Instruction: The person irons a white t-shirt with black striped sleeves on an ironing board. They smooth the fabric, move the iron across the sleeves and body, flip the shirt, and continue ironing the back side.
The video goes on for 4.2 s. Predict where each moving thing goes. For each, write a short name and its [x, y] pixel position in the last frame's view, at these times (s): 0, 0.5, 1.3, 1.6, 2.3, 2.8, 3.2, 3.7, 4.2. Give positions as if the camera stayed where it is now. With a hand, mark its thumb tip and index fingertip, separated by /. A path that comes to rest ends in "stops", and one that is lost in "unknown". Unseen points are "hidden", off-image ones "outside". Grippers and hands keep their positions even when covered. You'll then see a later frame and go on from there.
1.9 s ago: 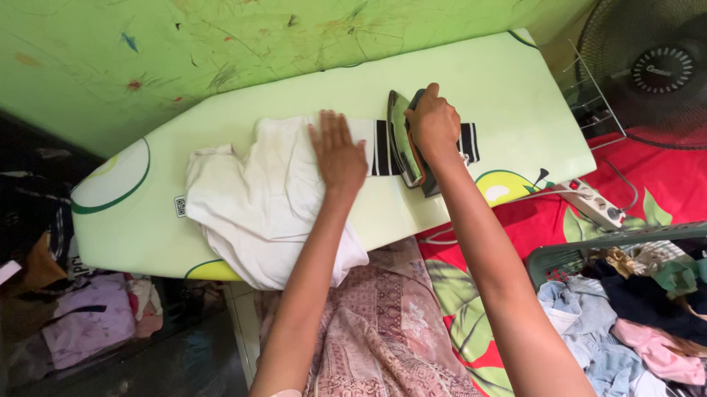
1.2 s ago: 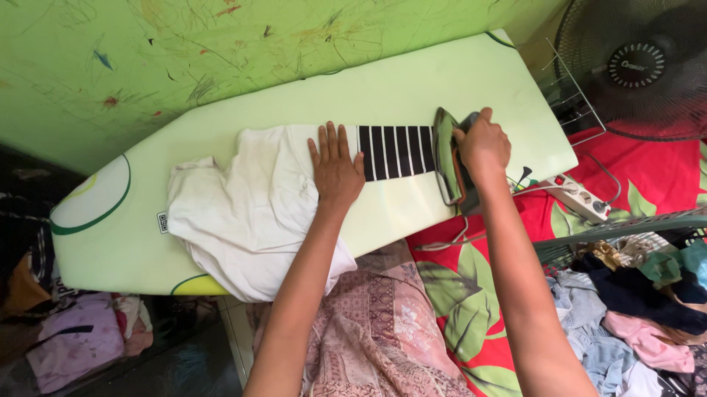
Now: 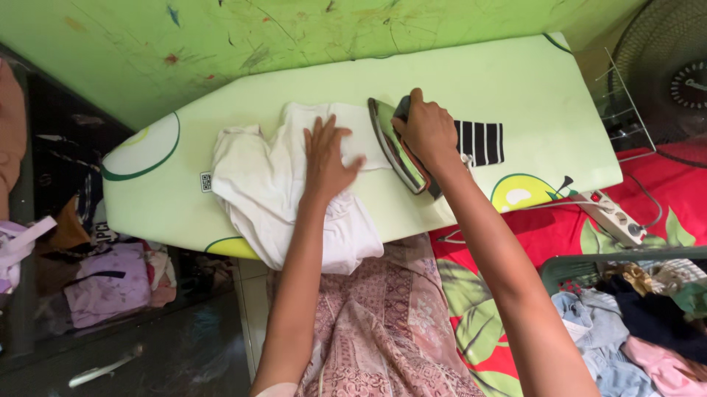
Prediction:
green and grey clothes iron: [407, 146] [413, 133] [411, 144] [390, 153] [365, 141] [477, 148] [544, 128] [547, 134] [547, 134]
white t-shirt with black striped sleeves: [289, 185] [287, 185] [286, 184] [287, 184] [286, 187] [299, 182] [290, 187] [300, 199] [323, 75]
left hand: [360, 158]/[348, 135] [335, 172]/[338, 168] [335, 174]/[336, 166] [342, 174]/[339, 167] [327, 135]/[326, 121] [386, 137]/[370, 108] [356, 141]/[336, 112] [307, 158]/[306, 147] [254, 11]/[239, 3]
right hand: [394, 122]/[415, 106] [386, 137]/[416, 115] [393, 129]/[420, 116] [378, 114]/[392, 94] [352, 104]/[366, 83] [458, 118]/[478, 97] [515, 103]/[526, 82] [472, 145]/[465, 135] [483, 60]/[487, 44]

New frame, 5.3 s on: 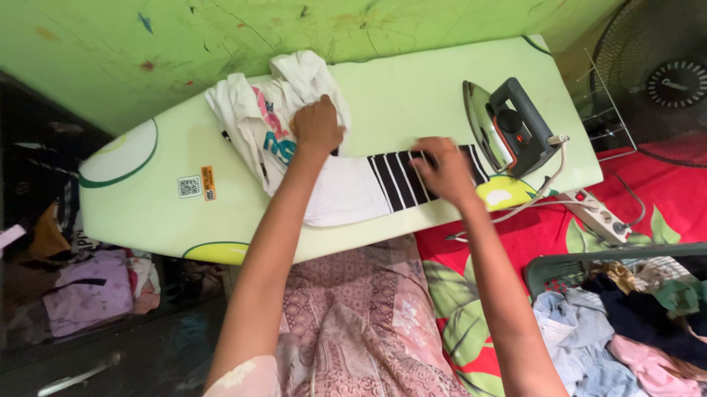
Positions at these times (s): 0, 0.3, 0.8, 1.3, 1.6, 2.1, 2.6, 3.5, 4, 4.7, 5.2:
green and grey clothes iron: [508, 128] [508, 128] [501, 122] [465, 138] [395, 200] [372, 214] [354, 219] [370, 200] [367, 189] [352, 187] [363, 193]
white t-shirt with black striped sleeves: [289, 141] [283, 143] [273, 137] [277, 138] [281, 142] [274, 138] stops
left hand: [337, 121]/[325, 106] [296, 87]/[277, 75] [324, 140]/[322, 132] [329, 172]/[315, 170] [319, 220]/[327, 208] [301, 214]/[316, 204] [317, 215]/[317, 209] [283, 194]/[263, 184] [267, 192]/[257, 178] [306, 216]/[306, 209] [310, 218]/[310, 207]
right hand: [413, 162]/[415, 150] [373, 199]/[371, 183] [506, 97]/[538, 70] [449, 119]/[481, 110] [381, 183]/[410, 162] [367, 190]/[393, 175] [351, 190]/[375, 172] [349, 199]/[371, 169] [354, 195]/[374, 165] [339, 189]/[363, 160] [350, 193]/[375, 164]

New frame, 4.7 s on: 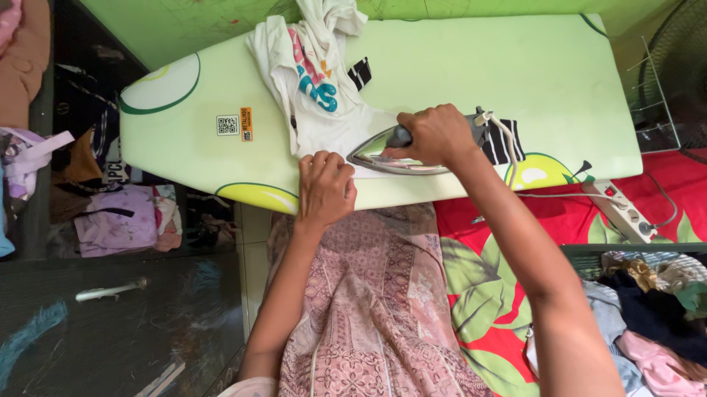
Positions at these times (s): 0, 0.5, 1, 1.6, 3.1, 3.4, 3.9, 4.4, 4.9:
green and grey clothes iron: [418, 148] [429, 154] [420, 157] [393, 155] [389, 153] [389, 169] [450, 170] [451, 153] [447, 142]
left hand: [349, 181]/[350, 173] [352, 183]/[354, 172] [347, 187]/[347, 186] [343, 114]/[352, 107] [346, 124]/[355, 106] [345, 124]/[354, 107] [401, 143]/[404, 116] [411, 148]/[405, 117] [413, 149]/[404, 116]
right hand: [385, 158]/[412, 133] [396, 164]/[424, 138] [385, 164]/[411, 138] [398, 110]/[402, 107] [390, 109]/[391, 97] [387, 134]/[388, 120] [448, 141]/[454, 123] [442, 123]/[458, 112] [441, 117]/[465, 104]

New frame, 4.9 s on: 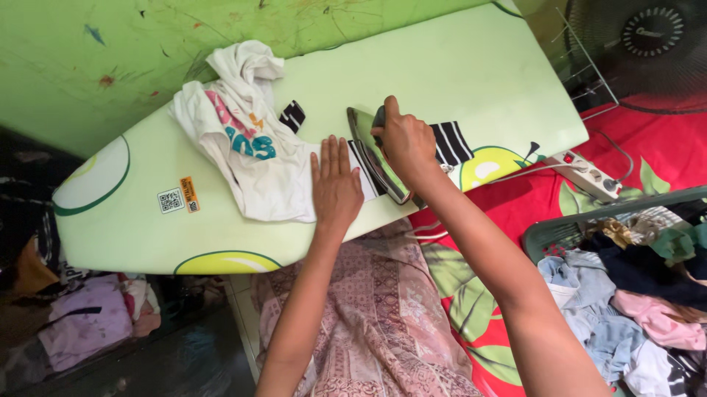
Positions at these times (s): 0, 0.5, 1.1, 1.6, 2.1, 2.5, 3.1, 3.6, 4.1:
green and grey clothes iron: [387, 154] [474, 140] [453, 135] [450, 144] [418, 137] [430, 147] [436, 136] [463, 116] [483, 65]
left hand: [357, 169]/[339, 139] [358, 170]/[340, 141] [348, 166]/[338, 142] [352, 164]/[338, 140] [349, 165]/[335, 140] [352, 166]/[337, 137] [355, 167]/[345, 138] [409, 196]/[394, 156] [415, 195]/[408, 169]
right hand: [374, 132]/[393, 114] [451, 131]/[469, 104] [418, 129]/[451, 122] [418, 146]/[448, 134] [381, 130]/[413, 124] [395, 150]/[426, 136] [397, 124]/[431, 121] [429, 94]/[462, 87] [530, 45]/[511, 59]

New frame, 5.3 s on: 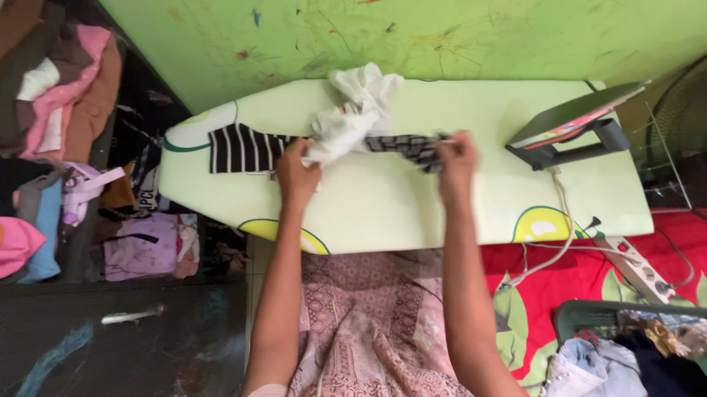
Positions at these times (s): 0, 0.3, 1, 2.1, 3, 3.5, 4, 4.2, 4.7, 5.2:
green and grey clothes iron: [572, 128] [572, 128] [572, 128] [572, 128] [572, 128] [555, 166] [445, 205] [448, 212] [444, 206] [446, 212]
white t-shirt with black striped sleeves: [345, 124] [368, 147] [359, 161] [354, 155] [346, 150] stops
left hand: [321, 159]/[311, 147] [306, 147]/[285, 136] [402, 137]/[402, 120] [386, 229]/[394, 228] [435, 253]/[427, 175] [430, 230]/[415, 166] [398, 182]/[389, 152] [393, 180]/[384, 152] [372, 175]/[376, 152] [369, 170]/[388, 158]
right hand: [438, 144]/[451, 145] [569, 185]/[593, 189] [544, 208]/[562, 198] [537, 198]/[549, 201] [559, 179]/[584, 176] [542, 153]/[575, 151] [431, 185]/[458, 177] [433, 191]/[460, 182] [421, 198]/[447, 181] [416, 216]/[442, 197]

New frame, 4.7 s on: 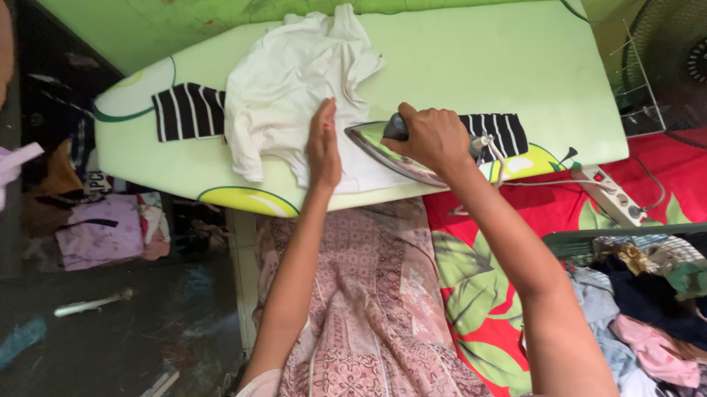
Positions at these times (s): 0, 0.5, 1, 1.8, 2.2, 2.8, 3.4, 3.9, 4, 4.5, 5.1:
green and grey clothes iron: [409, 150] [411, 155] [410, 154] [420, 152] [422, 153] [419, 148] [419, 146] [421, 156] [419, 157] [423, 144] [409, 160]
left hand: [327, 124]/[331, 100] [323, 119]/[345, 105] [333, 145]/[337, 133] [347, 191]/[351, 192] [340, 190]/[342, 192] [339, 194]/[345, 193] [339, 196]/[342, 196] [355, 114]/[362, 99] [361, 109]/[361, 97] [342, 105]/[348, 97] [349, 115]/[357, 111]
right hand: [384, 144]/[409, 122] [380, 164]/[406, 140] [382, 166]/[406, 143] [390, 169]/[415, 144] [391, 156]/[418, 138] [388, 145]/[420, 133] [390, 132]/[425, 122] [388, 164]/[417, 144] [387, 164]/[418, 145] [391, 125]/[425, 119] [382, 169]/[409, 148]

